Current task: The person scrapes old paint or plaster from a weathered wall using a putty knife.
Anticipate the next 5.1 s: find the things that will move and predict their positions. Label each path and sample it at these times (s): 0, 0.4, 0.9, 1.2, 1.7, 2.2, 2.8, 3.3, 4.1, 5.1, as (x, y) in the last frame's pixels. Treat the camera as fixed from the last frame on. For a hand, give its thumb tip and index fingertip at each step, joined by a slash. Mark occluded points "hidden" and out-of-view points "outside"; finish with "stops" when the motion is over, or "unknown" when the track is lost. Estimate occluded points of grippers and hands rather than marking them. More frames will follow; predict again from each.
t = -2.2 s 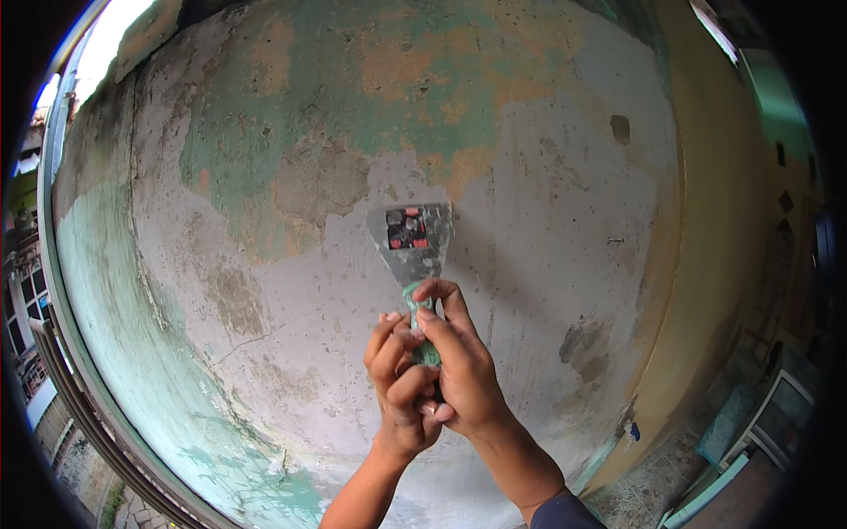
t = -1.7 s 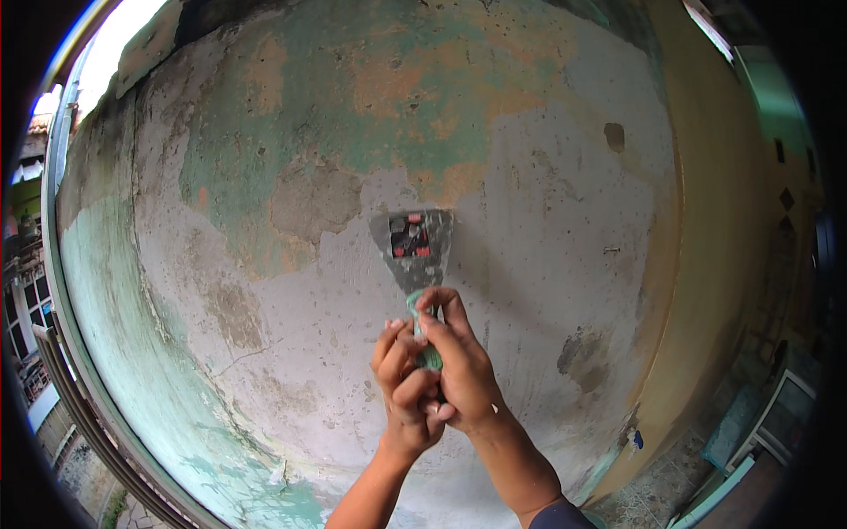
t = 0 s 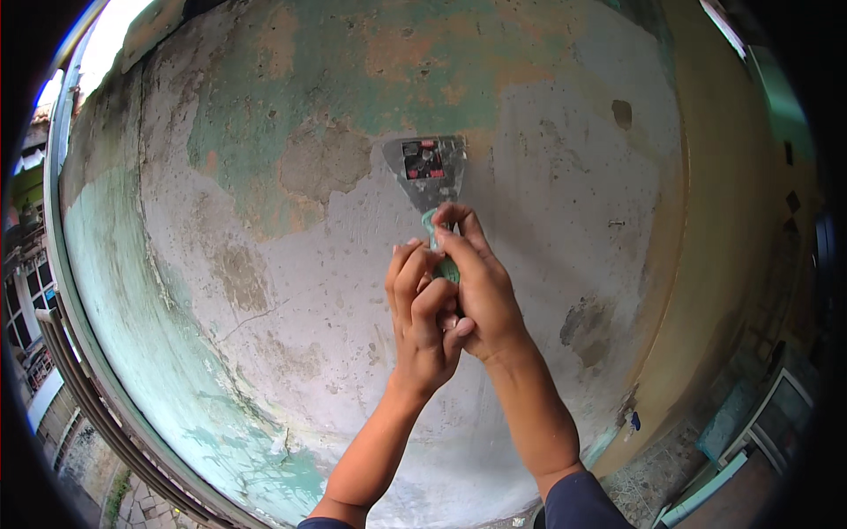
putty knife with green handle: (433, 212) (423, 228) (421, 250) (416, 252) (409, 237) (402, 243) (399, 248) (392, 239) (422, 247) (412, 243)
left hand: (482, 334)/(451, 292) (478, 354)/(443, 303) (466, 365)/(438, 318) (465, 369)/(433, 317) (448, 359)/(419, 308) (448, 367)/(420, 315) (435, 368)/(410, 314) (417, 358)/(398, 302) (458, 365)/(430, 312) (461, 380)/(409, 293)
right hand: (447, 241)/(441, 234) (439, 250)/(432, 244) (433, 264)/(427, 259) (431, 263)/(424, 260) (419, 253)/(414, 244) (415, 259)/(411, 249) (410, 265)/(405, 257) (403, 248)/(400, 241) (430, 258)/(426, 250) (424, 260)/(412, 248)

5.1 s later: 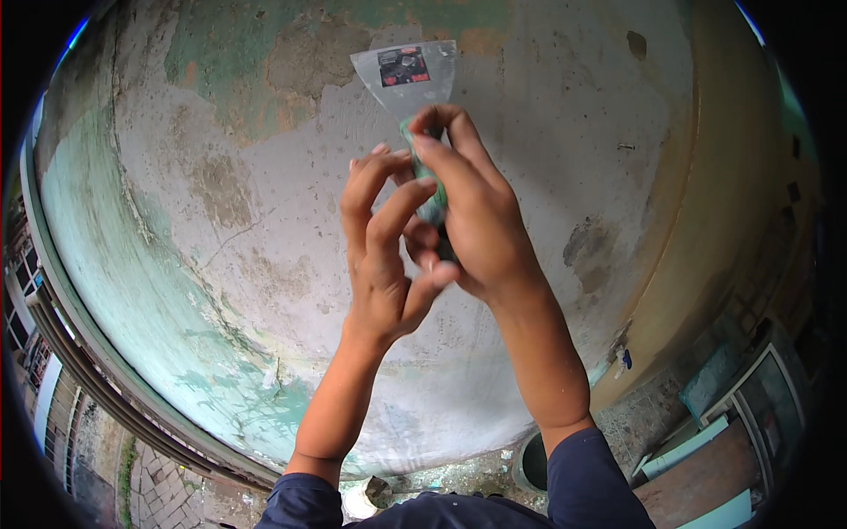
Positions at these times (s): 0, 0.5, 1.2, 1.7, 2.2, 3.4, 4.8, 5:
putty knife with green handle: (416, 130) (432, 452) (385, 435) (461, 422) (538, 380) (436, 148) (420, 110) (420, 146)
left hand: (470, 289)/(411, 186) (393, 431)/(396, 426) (363, 423)/(369, 423) (419, 383)/(413, 366) (499, 350)/(491, 339) (429, 135)/(460, 105) (413, 96)/(448, 64) (413, 131)/(446, 97)
right hand: (430, 148)/(414, 137) (448, 474)/(444, 451) (421, 485)/(418, 464) (480, 446)/(470, 432) (556, 408)/(543, 377) (466, 160)/(424, 187) (453, 119)/(404, 151) (446, 155)/(401, 188)

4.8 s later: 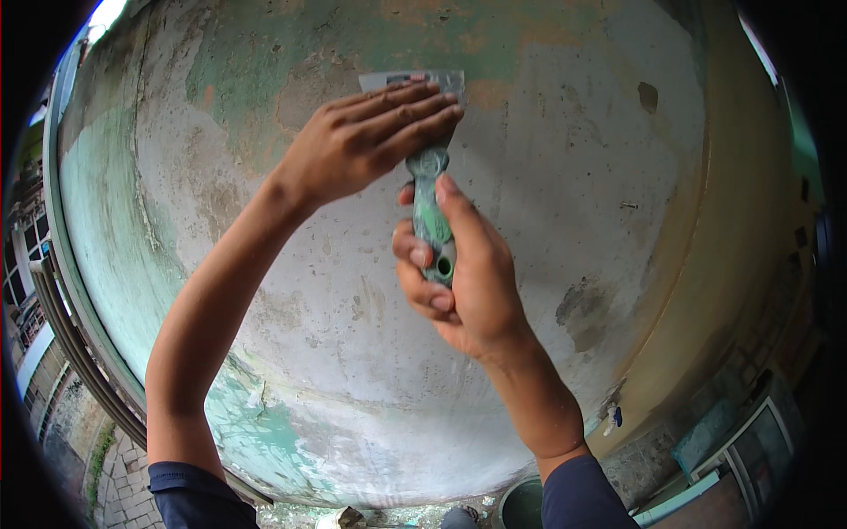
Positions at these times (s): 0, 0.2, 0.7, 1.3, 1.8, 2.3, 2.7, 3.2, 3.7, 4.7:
putty knife with green handle: (426, 159) (423, 195) (433, 117) (400, 168) (413, 185) (410, 172) (413, 134) (414, 172) (411, 93) (395, 164)
left hand: (423, 142)/(460, 112) (421, 177)/(456, 146) (428, 108)/(468, 77) (397, 151)/(431, 121) (405, 159)/(438, 129) (401, 145)/(440, 113) (401, 107)/(440, 75) (406, 150)/(442, 118) (391, 87)/(438, 49) (386, 139)/(420, 103)
right hand: (456, 173)/(404, 201) (446, 209)/(399, 236) (463, 133)/(415, 157) (413, 182)/(373, 208) (429, 198)/(389, 224) (429, 182)/(387, 213) (430, 135)/(394, 163) (435, 182)/(393, 210) (437, 99)/(392, 132) (410, 171)/(369, 201)

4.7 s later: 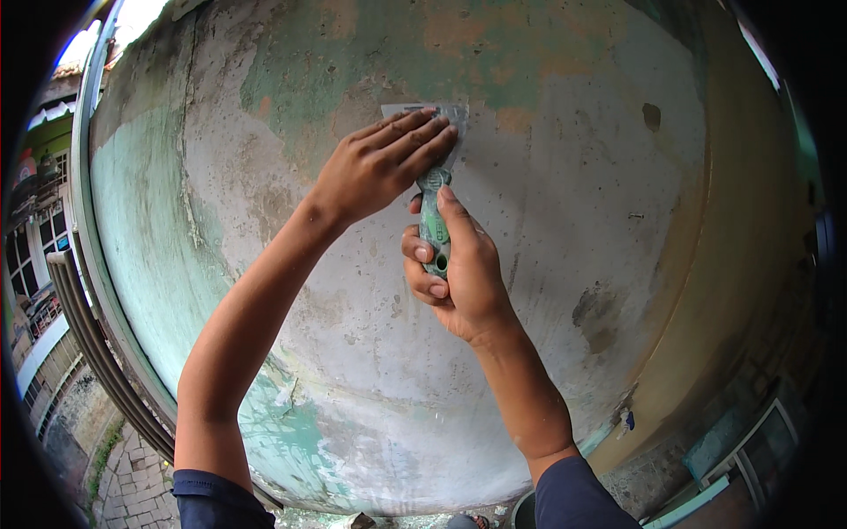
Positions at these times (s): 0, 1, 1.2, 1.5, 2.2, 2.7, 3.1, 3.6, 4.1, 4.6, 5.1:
putty knife with green handle: (433, 179) (447, 176) (441, 140) (452, 146) (473, 132) (457, 147) (470, 187) (457, 164) (454, 166) (469, 132) (474, 201)
left hand: (422, 157)/(452, 127) (438, 160)/(469, 131) (424, 114)/(464, 87) (432, 124)/(470, 98) (451, 114)/(487, 88) (445, 121)/(480, 95) (451, 159)/(490, 134) (444, 145)/(478, 120) (440, 147)/(479, 121) (448, 117)/(492, 86) (455, 180)/(493, 149)
right hand: (447, 184)/(413, 209) (465, 184)/(432, 206) (460, 138)/(431, 161) (473, 154)/(440, 179) (497, 137)/(462, 163) (477, 145)/(447, 167) (494, 191)/(455, 216) (470, 172)/(442, 198) (469, 174)/(442, 197) (492, 139)/(463, 162) (493, 208)/(462, 233)

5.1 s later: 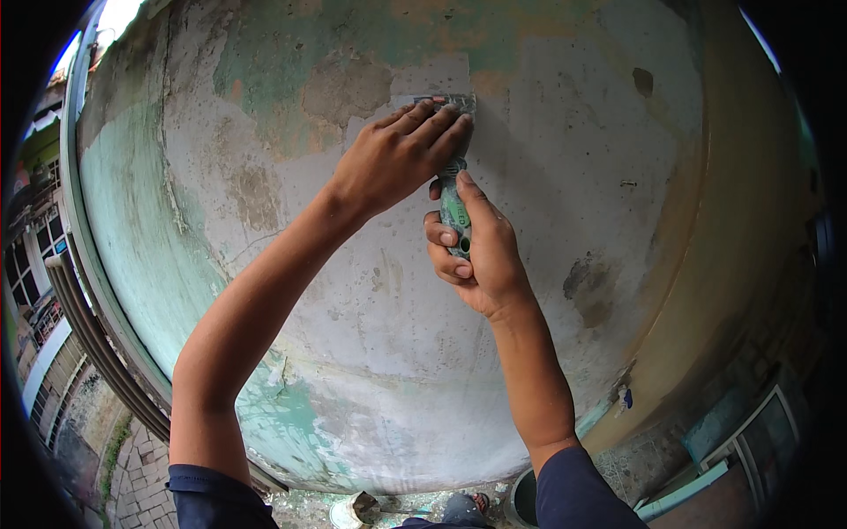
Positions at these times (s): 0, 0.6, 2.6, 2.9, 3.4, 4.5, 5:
putty knife with green handle: (450, 168) (459, 73) (461, 166) (467, 179) (489, 61) (483, 176) (495, 87)
left hand: (433, 148)/(469, 115) (441, 59)/(471, 27) (455, 133)/(487, 104) (455, 152)/(488, 123) (471, 53)/(484, 30) (469, 145)/(502, 117) (479, 68)/(509, 40)
right hand: (468, 173)/(436, 199) (476, 76)/(449, 102) (481, 156)/(448, 181) (484, 183)/(452, 206) (508, 64)/(487, 85) (502, 180)/(470, 205) (513, 96)/(482, 114)

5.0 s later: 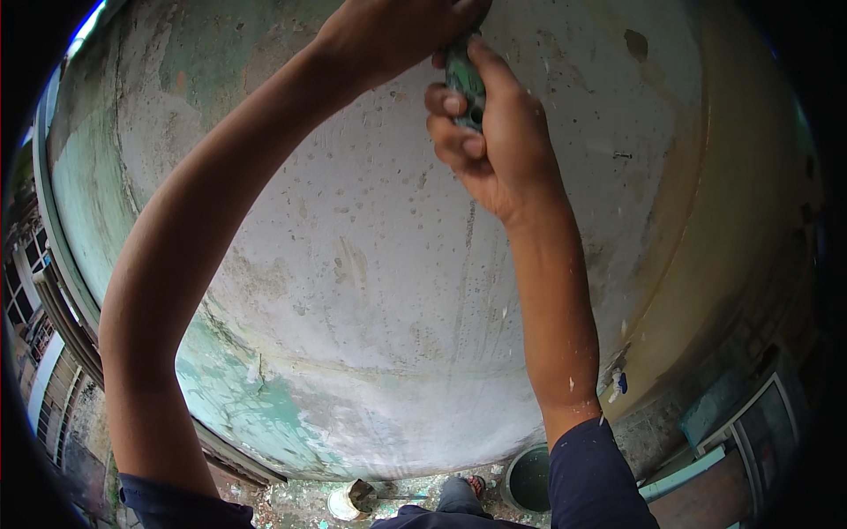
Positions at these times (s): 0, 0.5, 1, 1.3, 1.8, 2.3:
putty knife with green handle: (458, 45) (460, 99) (475, 59) (472, 101) outside (479, 56)
left hand: (441, 27)/outside (441, 72)/(470, 35) (463, 40)/(477, 10) (437, 79)/(481, 35) outside (451, 46)/(466, 12)
right hand: (478, 52)/(440, 76) (480, 96)/(445, 124) (493, 49)/(457, 74) (491, 96)/(455, 122) outside (494, 44)/(466, 69)

